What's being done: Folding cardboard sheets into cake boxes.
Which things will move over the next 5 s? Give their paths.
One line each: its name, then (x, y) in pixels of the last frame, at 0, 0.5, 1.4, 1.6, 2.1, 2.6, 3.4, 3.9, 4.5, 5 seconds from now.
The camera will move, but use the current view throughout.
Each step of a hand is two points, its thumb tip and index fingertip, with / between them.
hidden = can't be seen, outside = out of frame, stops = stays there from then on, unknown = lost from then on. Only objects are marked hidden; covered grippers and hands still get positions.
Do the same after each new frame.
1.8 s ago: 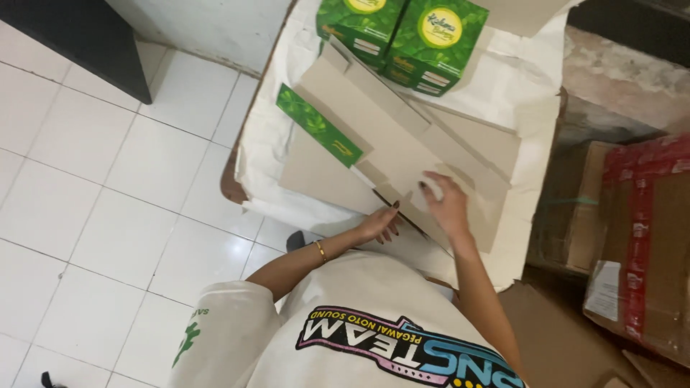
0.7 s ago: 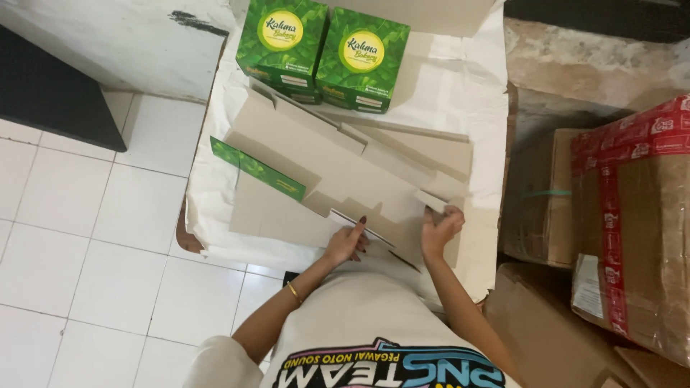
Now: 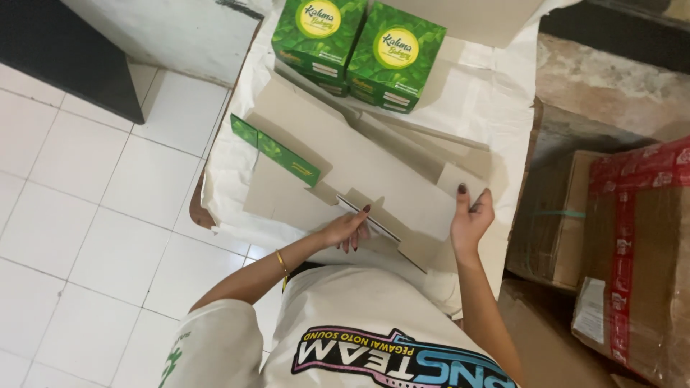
green printed cardboard cake box: (356, 172) (355, 167) (343, 157) (344, 156) (340, 152) (341, 149) (468, 92) (404, 126) (399, 125) (391, 133)
flat cardboard box blank with green flap: hidden hidden hidden hidden hidden hidden (263, 179) (218, 166) stops
left hand: (366, 209)/(362, 238) (355, 209)/(363, 228) (338, 205)/(362, 211) (339, 204)/(362, 211) (329, 207)/(356, 211) (316, 202)/(333, 195) (315, 209)/(295, 204) (362, 196)/(351, 180) (346, 190)/(355, 191) (355, 204)/(361, 207)
right hand: (462, 188)/(469, 205) (460, 183)/(462, 182) (437, 201)/(446, 183) (420, 213)/(421, 199) (408, 209)/(406, 200) (398, 212)/(390, 207) (466, 204)/(456, 202) (390, 221)/(382, 237) (380, 236)/(387, 238) (365, 209)/(367, 204)

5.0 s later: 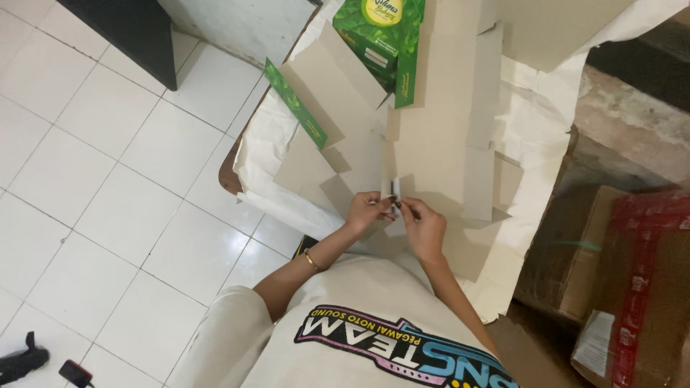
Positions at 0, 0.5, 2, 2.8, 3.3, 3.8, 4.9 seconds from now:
green printed cardboard cake box: (440, 135) (422, 143) (430, 149) (426, 152) (425, 145) (421, 138) (418, 141)
left hand: (388, 199)/(393, 203) (373, 197)/(364, 201) (358, 196)/(353, 196) (396, 242)/(396, 239) (388, 216)/(383, 219) (383, 217)/(399, 200) (392, 227)/(400, 207)
right hand: (403, 204)/(405, 199) (382, 201)/(380, 193) (360, 198)/(358, 198) (417, 229)/(414, 229) (403, 213)/(396, 216) (402, 211)/(394, 214) (401, 219)/(401, 219)

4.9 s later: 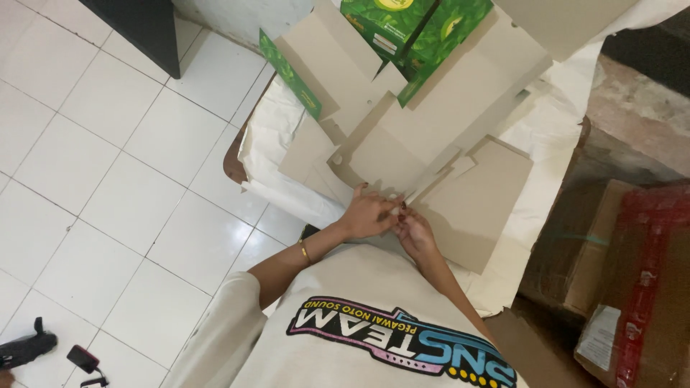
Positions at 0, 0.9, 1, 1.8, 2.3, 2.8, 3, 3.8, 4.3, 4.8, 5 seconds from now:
green printed cardboard cake box: (420, 131) (434, 150) (433, 147) (398, 166) (400, 158) (398, 163) (393, 164) (395, 165) (399, 163) (424, 154) (441, 164)
left hand: (394, 218)/(402, 198) (440, 190)/(436, 182) (450, 179)/(440, 166) (407, 208)/(412, 199) (407, 205)/(418, 197) (403, 206)/(415, 197) (407, 210)/(419, 193) (406, 207)/(421, 190) (402, 200)/(405, 201) (359, 171)/(354, 167) (364, 187)/(364, 185)
right hand: (404, 211)/(404, 211) (417, 204)/(438, 181) (416, 203)/(434, 184) (424, 212)/(420, 212) (420, 208)/(415, 206) (416, 210)/(411, 210) (418, 209)/(413, 204) (420, 214)/(416, 200) (419, 211)/(418, 201) (371, 192)/(379, 184) (369, 159)/(381, 162)

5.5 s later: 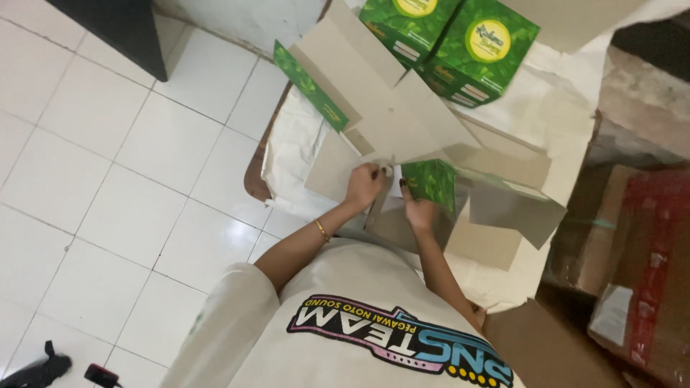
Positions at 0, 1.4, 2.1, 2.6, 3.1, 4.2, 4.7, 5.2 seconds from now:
green printed cardboard cake box: (447, 203) (449, 191) (445, 222) (442, 223) (446, 215) (455, 198) (456, 185) (452, 187)
left hand: (382, 171)/(377, 177) (385, 172)/(380, 175) (391, 178)/(381, 176) (386, 198)/(397, 182) (395, 201)/(421, 161) (413, 180)/(414, 172) (411, 178)/(405, 162) (409, 185)/(407, 181)
right hand: (403, 183)/(408, 177) (397, 183)/(395, 178) (405, 189)/(397, 177) (398, 183)/(392, 176) (442, 217)/(448, 210) (419, 205)/(421, 193) (426, 175)/(431, 163) (420, 175)/(418, 167)

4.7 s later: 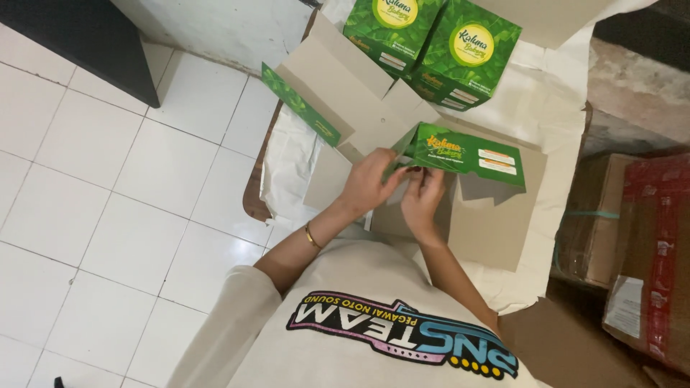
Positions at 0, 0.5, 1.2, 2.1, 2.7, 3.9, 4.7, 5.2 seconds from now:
green printed cardboard cake box: (447, 175) (445, 178) (446, 188) (439, 171) (421, 169) (429, 163) (416, 168) (429, 165)
left hand: (403, 171)/(395, 156) (401, 178)/(399, 174) (394, 172)/(399, 164) (414, 158)/(396, 116) (453, 210)/(458, 197) (438, 193)/(444, 189) (446, 204)/(450, 185) (443, 193)/(454, 176)
right hand: (419, 168)/(422, 156) (413, 170)/(411, 162) (411, 168)/(411, 161) (458, 207)/(513, 184) (467, 214)/(480, 201) (472, 205)/(482, 201) (476, 204)/(477, 200) (447, 206)/(475, 191)

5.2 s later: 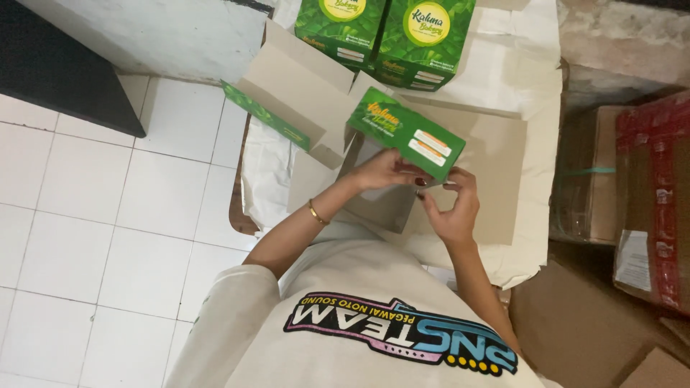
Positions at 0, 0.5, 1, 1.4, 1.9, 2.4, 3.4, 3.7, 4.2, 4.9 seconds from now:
green printed cardboard cake box: (399, 156) (403, 161) (404, 174) (389, 192) (393, 191) (397, 190) (472, 62) stops
flat cardboard box blank with green flap: (313, 103) (313, 103) (313, 103) (313, 103) (313, 103) (313, 103) (313, 103) (313, 103) (265, 91) (278, 134)
left hand: (418, 181)/(428, 163) (351, 170)/(335, 137) (344, 164)/(359, 134) (334, 181)/(359, 163) (357, 221)/(347, 198) (357, 227)/(353, 193) (277, 183)/(276, 166) (290, 171)/(274, 163) (304, 176)/(292, 185) (329, 203)/(337, 205)
right hand: (423, 195)/(447, 175) (450, 166)/(482, 136) (447, 184)/(443, 173) (439, 203)/(429, 182) (429, 218)/(434, 199) (424, 223)/(431, 200) (491, 98)/(499, 86) (472, 105)/(490, 85) (395, 250)/(387, 200) (374, 215)/(379, 215)

